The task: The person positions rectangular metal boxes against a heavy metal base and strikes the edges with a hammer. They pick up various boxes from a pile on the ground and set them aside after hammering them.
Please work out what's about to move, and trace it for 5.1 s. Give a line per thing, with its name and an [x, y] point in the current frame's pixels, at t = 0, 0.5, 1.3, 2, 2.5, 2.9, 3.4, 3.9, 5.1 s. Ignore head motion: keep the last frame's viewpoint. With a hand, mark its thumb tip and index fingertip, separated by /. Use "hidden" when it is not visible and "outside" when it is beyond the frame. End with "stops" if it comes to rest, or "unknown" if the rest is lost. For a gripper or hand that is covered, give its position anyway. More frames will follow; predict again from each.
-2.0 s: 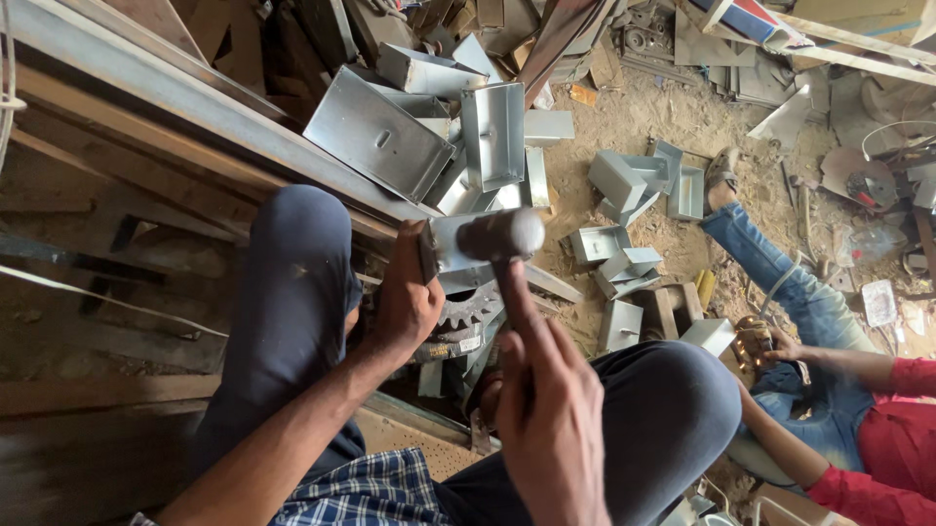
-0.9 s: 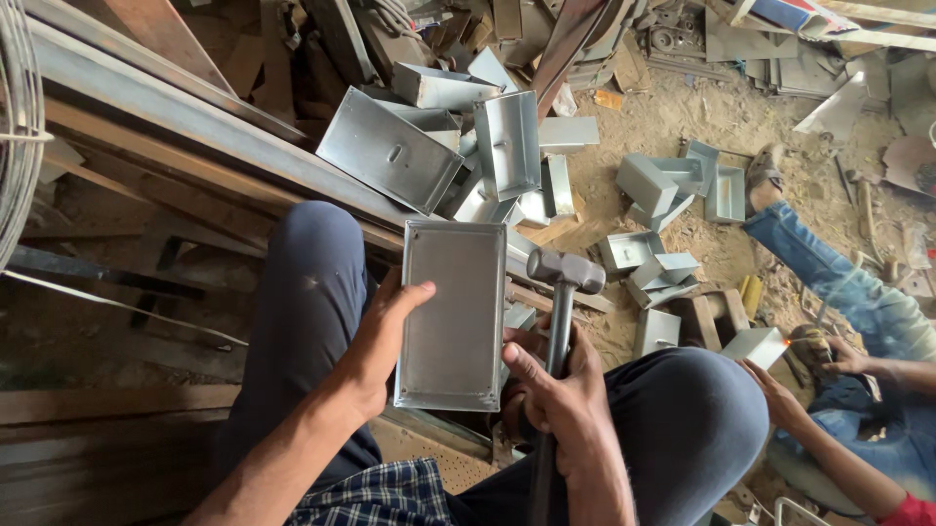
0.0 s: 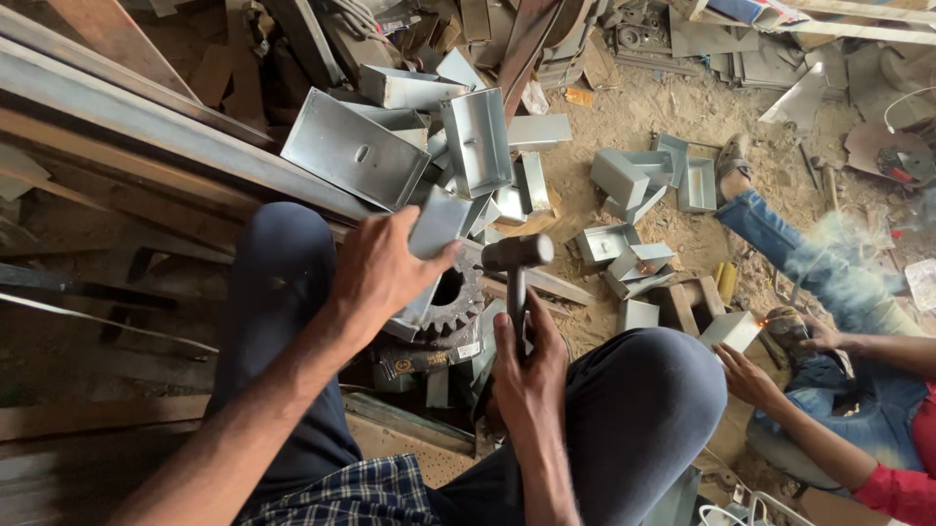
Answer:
small sledge hammer: [516, 276] [540, 232] [532, 312] [597, 324] [571, 330] [567, 318] [642, 250] [551, 256] [413, 266]
rectangular metal box: [429, 256] [440, 262] [441, 265] [431, 260] [423, 226] [459, 254] [449, 259] [447, 258] [471, 259]
left hand: [460, 248]/[416, 229] [442, 233]/[432, 199] [441, 230]/[431, 192] [419, 352]/[368, 267] [419, 247]/[394, 198] [477, 281]/[460, 221] [467, 290]/[451, 241] [462, 284]/[449, 238] [412, 280]/[417, 253]
right hand: [500, 315]/[526, 280] [516, 296]/[546, 240] [513, 382]/[537, 327] [570, 381]/[617, 330] [557, 393]/[591, 338] [555, 378]/[589, 322] [591, 319]/[652, 263] [542, 317]/[575, 251] [428, 339]/[431, 268]

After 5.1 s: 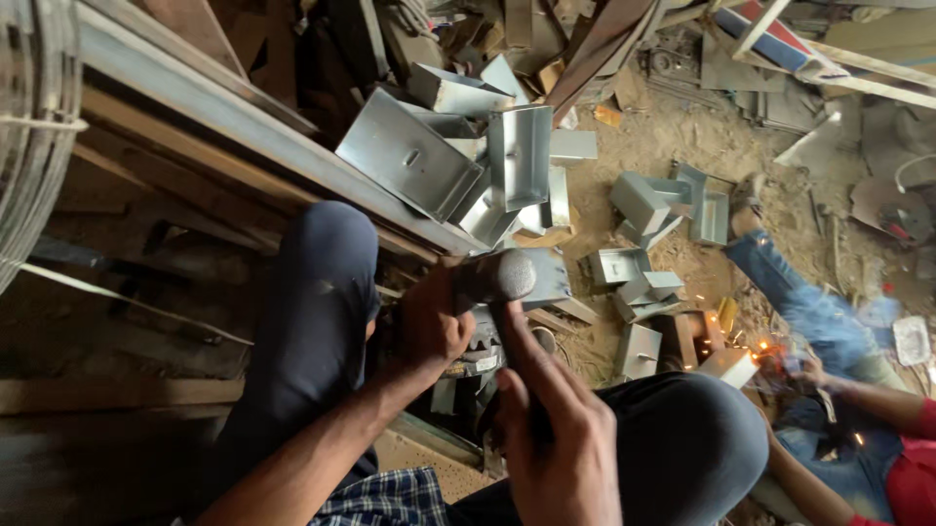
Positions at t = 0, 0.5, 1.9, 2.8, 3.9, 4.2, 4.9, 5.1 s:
small sledge hammer: [497, 295] [502, 288] [575, 276] [615, 317] [631, 297] [662, 277] [567, 305] [547, 325]
rectangular metal box: [526, 281] [533, 280] [500, 286] [481, 274] [473, 273] [470, 268] [473, 273] [477, 272]
left hand: [462, 294]/[472, 268] [460, 289]/[467, 262] [470, 274]/[481, 246] [497, 252]/[475, 208] [474, 246]/[473, 203] [469, 244]/[466, 201] [473, 242]/[468, 196] [479, 246]/[473, 200]
right hand: [507, 373]/[518, 300] [519, 369]/[528, 301] [564, 328]/[587, 278] [588, 368]/[637, 317] [577, 347]/[628, 299] [606, 349]/[676, 297] [547, 386]/[579, 321] [519, 398]/[552, 327]

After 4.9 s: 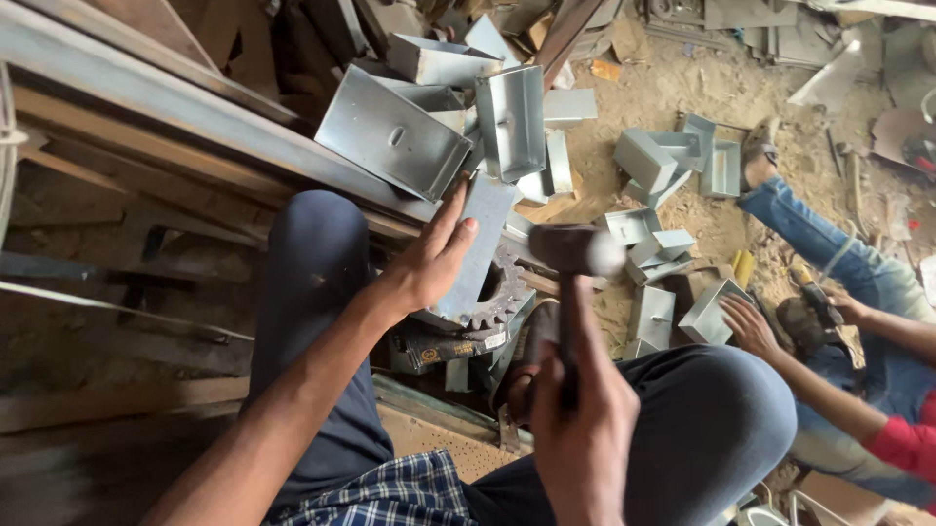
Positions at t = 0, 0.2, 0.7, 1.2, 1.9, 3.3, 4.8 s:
small sledge hammer: [572, 272] [553, 295] [687, 298] [674, 316] [651, 266] [641, 273] [519, 197]
rectangular metal box: [474, 248] [478, 248] [471, 246] [527, 283] [494, 259] [480, 307] [491, 238]
left hand: [472, 217]/[463, 170] [479, 220]/[469, 175] [462, 197]/[486, 138] [481, 288]/[491, 252] [505, 299]/[477, 222] [503, 334]/[474, 253] [518, 282]/[469, 191]
right hand: [558, 356]/[584, 287] [530, 370]/[557, 296] [651, 371]/[715, 309] [639, 383]/[694, 328] [626, 344]/[674, 285] [618, 338]/[665, 276] [537, 295]/[550, 209]

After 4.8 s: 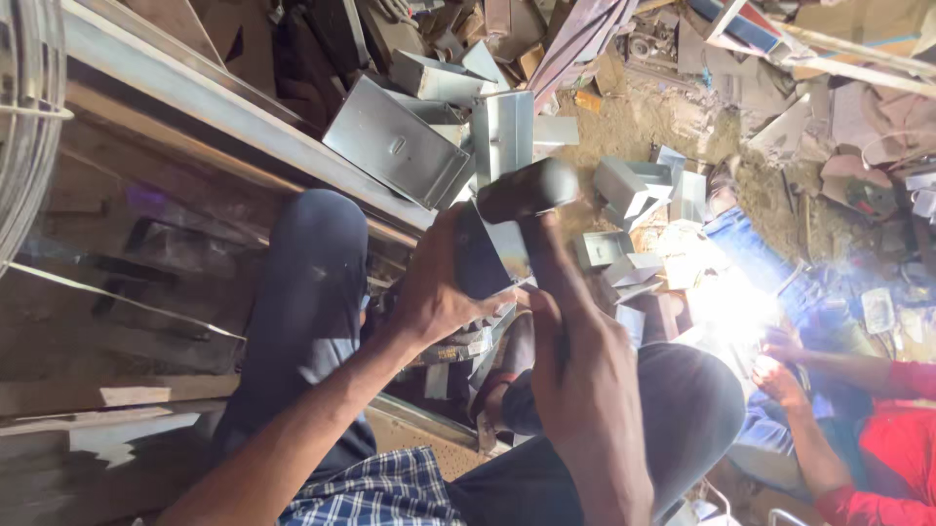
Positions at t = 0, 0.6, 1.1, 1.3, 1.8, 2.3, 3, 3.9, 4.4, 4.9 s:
small sledge hammer: [529, 213] [693, 253] [617, 286] [594, 282] [734, 330] [727, 330] [755, 359] [761, 470] [729, 423] [691, 438]
rectangular metal box: [490, 251] [497, 245] [495, 250] [500, 246] [482, 275] [464, 288] [471, 293] stops
left hand: [516, 294]/[475, 206] [513, 294]/[469, 210] [514, 302]/[467, 211] [514, 302]/[467, 206] [495, 326]/[455, 216] [435, 266]/[434, 221] [533, 524]/[531, 500] outside outside outside
right hand: [543, 305]/[557, 225] [664, 347]/[724, 274] [614, 367]/[637, 289] [593, 357]/[620, 288] [692, 386]/[754, 332] [702, 395]/[748, 337] [744, 434]/[759, 361] [702, 506]/[784, 466] [649, 478]/[737, 449] [644, 515]/[701, 430]

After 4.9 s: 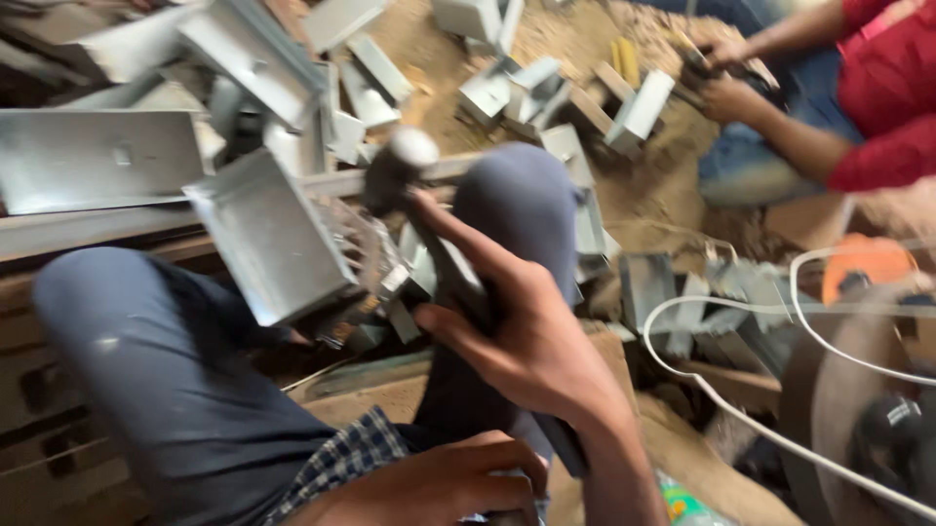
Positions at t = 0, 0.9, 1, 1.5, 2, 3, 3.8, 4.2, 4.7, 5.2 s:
small sledge hammer: [417, 212] [401, 157] [409, 159] [404, 162] [399, 161] [390, 129] outside [327, 161] [393, 164] [402, 158]
rectangular metal box: [271, 237] [249, 195] [233, 195] [256, 204] [258, 189] stops
metal chisel: hidden [150, 201] [133, 210] [162, 217] [91, 181] [225, 168] [232, 178] [235, 162] [188, 149] [211, 151]
left hand: outside/[528, 517] [204, 199]/[127, 147] [187, 204]/[111, 152] [211, 217]/[151, 159] [128, 177]/[126, 165] [243, 177]/[240, 163] [241, 180]/[249, 165] [243, 165]/[253, 157] [211, 154]/[208, 148] [232, 154]/[226, 159]
right hand: [418, 321]/[420, 196] [420, 264]/[426, 158] [433, 272]/[439, 166] [414, 271]/[423, 162] [421, 274]/[422, 159] [389, 214]/[416, 137] [290, 170]/[285, 158] [334, 231]/[341, 246] [388, 229]/[397, 242] [394, 220]/[401, 236]

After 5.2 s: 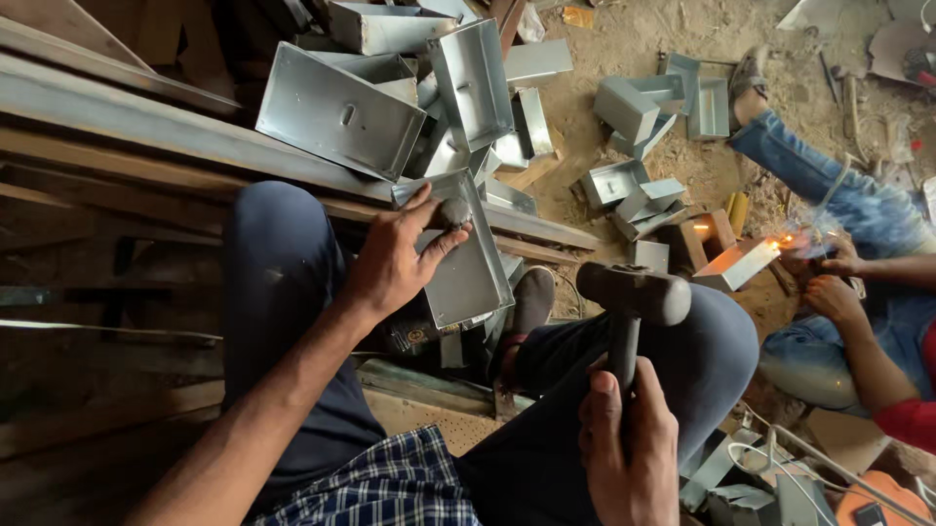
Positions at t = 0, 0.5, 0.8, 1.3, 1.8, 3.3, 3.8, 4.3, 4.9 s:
small sledge hammer: [626, 320] [623, 322] [623, 316] [484, 249] [458, 272] [550, 289] [479, 242] [498, 238] [609, 303]
metal chisel: [448, 218] [444, 218] [450, 229] [430, 235] [434, 242] [445, 227] [431, 230] [450, 221] [436, 204]
left hand: [469, 233]/[449, 224] [466, 235]/[457, 223] [466, 248]/[457, 229] [456, 241]/[450, 222] [456, 248]/[459, 217] [467, 245]/[458, 221] [457, 240]/[451, 216] [467, 236]/[460, 222] [460, 225]/[450, 205]
right hand: [600, 370]/[588, 378] [598, 374]/[585, 380] [605, 370]/[589, 375] [489, 298]/[491, 312] [448, 348]/[483, 310] [543, 336]/[523, 359] [479, 293]/[491, 291] [485, 302]/[487, 316] [597, 365]/[586, 384]

